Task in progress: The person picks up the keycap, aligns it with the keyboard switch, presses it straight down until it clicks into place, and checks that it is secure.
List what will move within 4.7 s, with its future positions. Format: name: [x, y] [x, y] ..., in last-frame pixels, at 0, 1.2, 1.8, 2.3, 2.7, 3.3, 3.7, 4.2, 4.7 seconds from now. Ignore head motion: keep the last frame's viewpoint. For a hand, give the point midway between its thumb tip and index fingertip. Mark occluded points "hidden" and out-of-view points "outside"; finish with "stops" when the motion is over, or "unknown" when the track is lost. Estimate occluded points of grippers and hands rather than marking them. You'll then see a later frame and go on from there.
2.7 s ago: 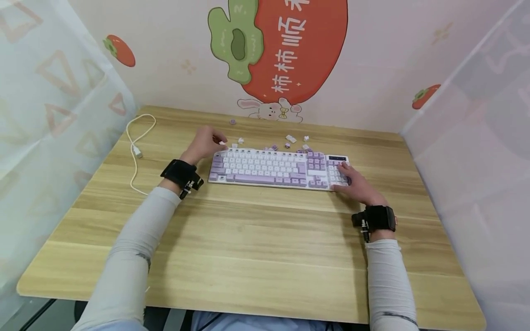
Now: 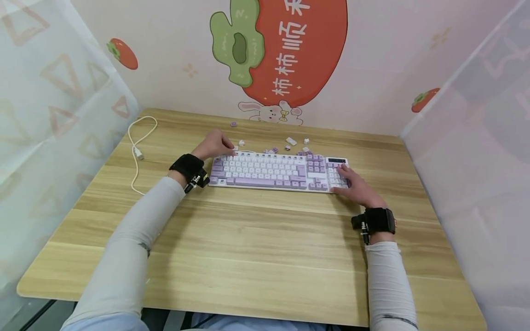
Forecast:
white keycap: [235, 147] [235, 147] [235, 147] [235, 147] [235, 144] [234, 140] [234, 137] [236, 137] [240, 140]
left hand: [229, 151] [223, 155] [222, 157] [229, 144] [235, 148] [232, 144] [233, 137] [236, 137] [240, 141]

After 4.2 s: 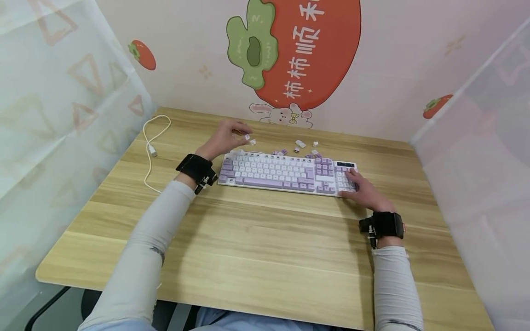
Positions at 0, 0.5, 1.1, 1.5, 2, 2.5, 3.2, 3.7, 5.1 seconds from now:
white keycap: [248, 137] [251, 141] [260, 152] [260, 153] [258, 153] [259, 153] [259, 154] hidden hidden
left hand: [247, 138] [251, 142] [257, 152] [256, 152] [255, 151] [255, 152] [256, 154] [250, 150] [306, 153]

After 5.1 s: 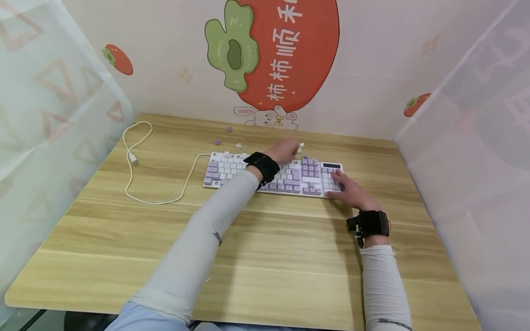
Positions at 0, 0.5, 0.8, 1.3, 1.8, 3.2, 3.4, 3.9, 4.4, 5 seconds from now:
purple keycap: hidden [290, 141] [287, 141] [257, 149] [224, 174] [213, 179] stops
left hand: [291, 155] [290, 141] [286, 141] [257, 153] [225, 175] [213, 184] stops

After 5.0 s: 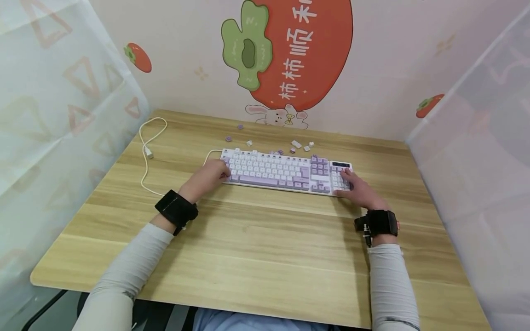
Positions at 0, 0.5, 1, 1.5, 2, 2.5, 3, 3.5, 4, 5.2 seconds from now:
left hand: [225, 179] [225, 177] [223, 179] [221, 180] [218, 182] [213, 184] [211, 185] [216, 186] [219, 182] [220, 183]

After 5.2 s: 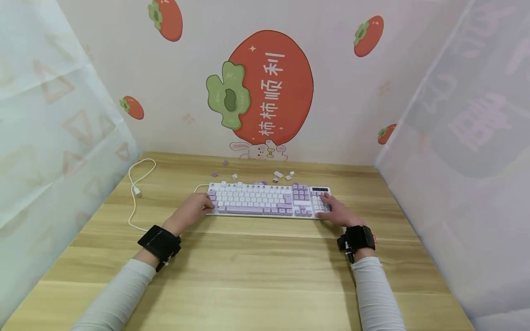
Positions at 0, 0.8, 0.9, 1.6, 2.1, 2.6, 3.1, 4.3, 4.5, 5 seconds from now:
white keycap: [234, 177] [234, 177] [234, 177] [234, 177] [234, 177] [234, 177] hidden [239, 159] [239, 159] [235, 168]
left hand: [209, 211] [209, 208] [209, 208] [205, 215] [211, 201] [229, 179] [229, 183] [239, 159] [239, 159] [236, 167]

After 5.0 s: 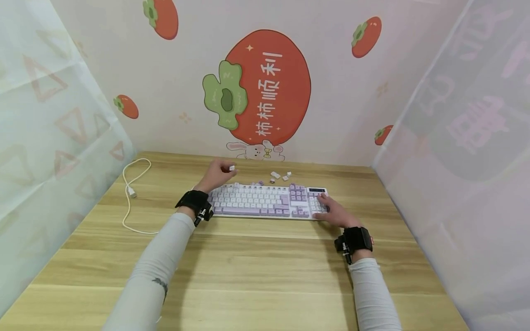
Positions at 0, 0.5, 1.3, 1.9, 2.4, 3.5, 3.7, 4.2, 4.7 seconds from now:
white keycap: [232, 168] [226, 178] [227, 183] hidden hidden hidden [229, 185] stops
left hand: [233, 168] [223, 178] [222, 183] [222, 184] [219, 185] [222, 184] [221, 186] [222, 188] [225, 182]

